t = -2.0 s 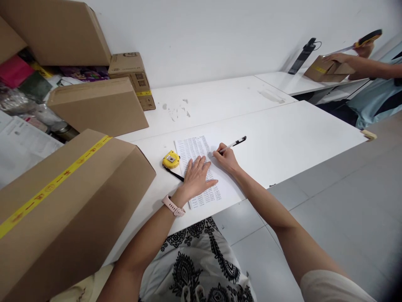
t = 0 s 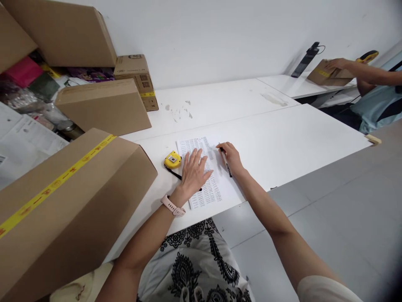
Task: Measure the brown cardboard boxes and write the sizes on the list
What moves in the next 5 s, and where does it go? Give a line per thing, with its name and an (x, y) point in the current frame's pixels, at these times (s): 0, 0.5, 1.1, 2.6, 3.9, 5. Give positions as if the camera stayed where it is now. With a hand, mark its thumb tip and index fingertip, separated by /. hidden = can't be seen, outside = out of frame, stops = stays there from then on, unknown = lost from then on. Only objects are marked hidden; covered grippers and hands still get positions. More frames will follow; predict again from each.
yellow tape measure: (173, 160) (184, 161) outside outside outside outside
black and clear pen: (225, 164) (207, 171) stops
left hand: (210, 169)/(205, 157) (189, 163)/(182, 150) outside outside outside outside
right hand: (221, 150)/(217, 149) (225, 150)/(221, 141) (153, 165)/(153, 159) (97, 150)/(132, 158) (129, 147)/(148, 151) (134, 144)/(148, 152)

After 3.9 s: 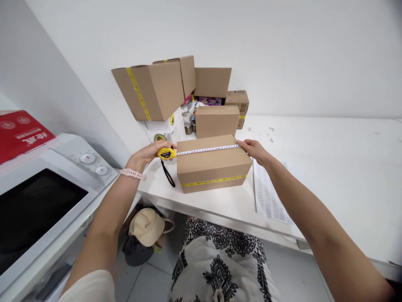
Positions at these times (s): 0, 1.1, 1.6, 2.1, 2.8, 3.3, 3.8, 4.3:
yellow tape measure: (166, 154) (167, 154) (168, 154) (201, 204) (224, 187) (226, 195) (228, 200) (228, 205)
left hand: (173, 146)/(177, 148) (174, 146)/(176, 149) (176, 149)/(177, 150) (211, 207)/(216, 174) (231, 171)/(228, 165) (232, 178)/(232, 171) (233, 181)/(231, 173) (227, 188)/(228, 178)
right hand: (234, 141)/(243, 148) (236, 141)/(242, 149) (235, 142)/(244, 147) (230, 123)/(241, 128) (208, 134)/(216, 133) (212, 136)/(222, 138) (211, 139)/(220, 141) (213, 139)/(220, 141)

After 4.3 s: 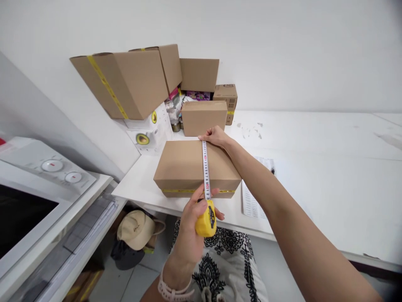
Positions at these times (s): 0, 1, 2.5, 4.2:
yellow tape measure: (207, 219) (207, 219) (134, 182) (203, 194)
brown cardboard box with yellow tape: (197, 168) (197, 168) (207, 171) (205, 156)
left hand: (206, 200)/(210, 185) (208, 201)/(211, 184) (136, 167)/(140, 164) (205, 175)/(213, 170)
right hand: (197, 139)/(206, 141) (198, 140)/(206, 140) (249, 184)/(250, 172) (216, 132)/(215, 138)

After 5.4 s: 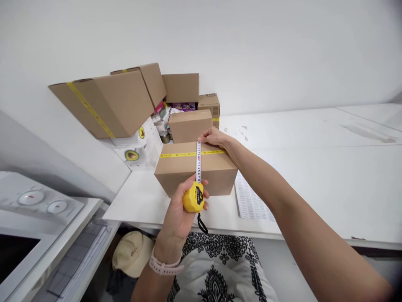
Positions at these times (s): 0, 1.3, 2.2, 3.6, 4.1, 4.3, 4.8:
yellow tape measure: (194, 197) (250, 236) (265, 196) (257, 194) stops
black and clear pen: hidden (270, 180) (295, 167) (302, 177) stops
left hand: (194, 181)/(201, 176) (265, 238)/(267, 229) (273, 204)/(271, 193) (264, 196)/(260, 189) stops
right hand: (196, 138)/(201, 139) (274, 198)/(277, 195) (285, 161)/(280, 157) (271, 175)/(279, 180) stops

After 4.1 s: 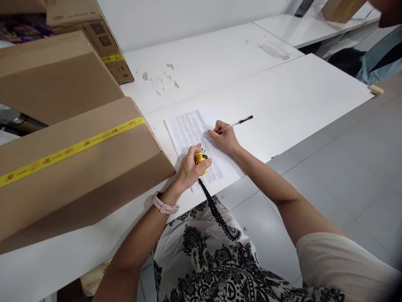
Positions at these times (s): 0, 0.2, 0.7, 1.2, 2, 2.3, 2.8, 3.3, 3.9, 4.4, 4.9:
black and clear pen: (235, 124) (235, 123) (235, 124) (235, 123) (240, 121) (231, 112) stops
right hand: (209, 132)/(218, 134) (210, 132)/(218, 134) (211, 131)/(219, 133) (211, 131)/(218, 134) (212, 129)/(219, 131) (206, 126)/(213, 127) (213, 129)/(217, 130) stops

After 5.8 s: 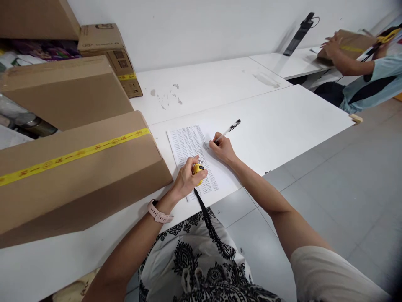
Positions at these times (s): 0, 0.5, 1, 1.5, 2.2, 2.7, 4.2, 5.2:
yellow tape measure: (198, 172) (198, 172) (198, 172) (199, 169) outside outside outside outside
black and clear pen: (228, 131) (228, 131) (227, 131) (179, 159) (179, 159) (179, 159) hidden hidden
brown cardboard box with yellow tape: (79, 176) (79, 176) (79, 176) (79, 176) (79, 176) (108, 198) (99, 210) (99, 210)
left hand: (206, 171)/(200, 167) (205, 172)/(200, 166) (206, 172)/(201, 166) (208, 174)/(202, 166) outside outside outside outside
right hand: (211, 143)/(215, 144) (211, 142)/(216, 144) (211, 142)/(216, 144) (217, 137)/(208, 129) (166, 189)/(167, 163) (163, 166)/(166, 160) (162, 153)/(183, 163) (160, 157)/(179, 166)

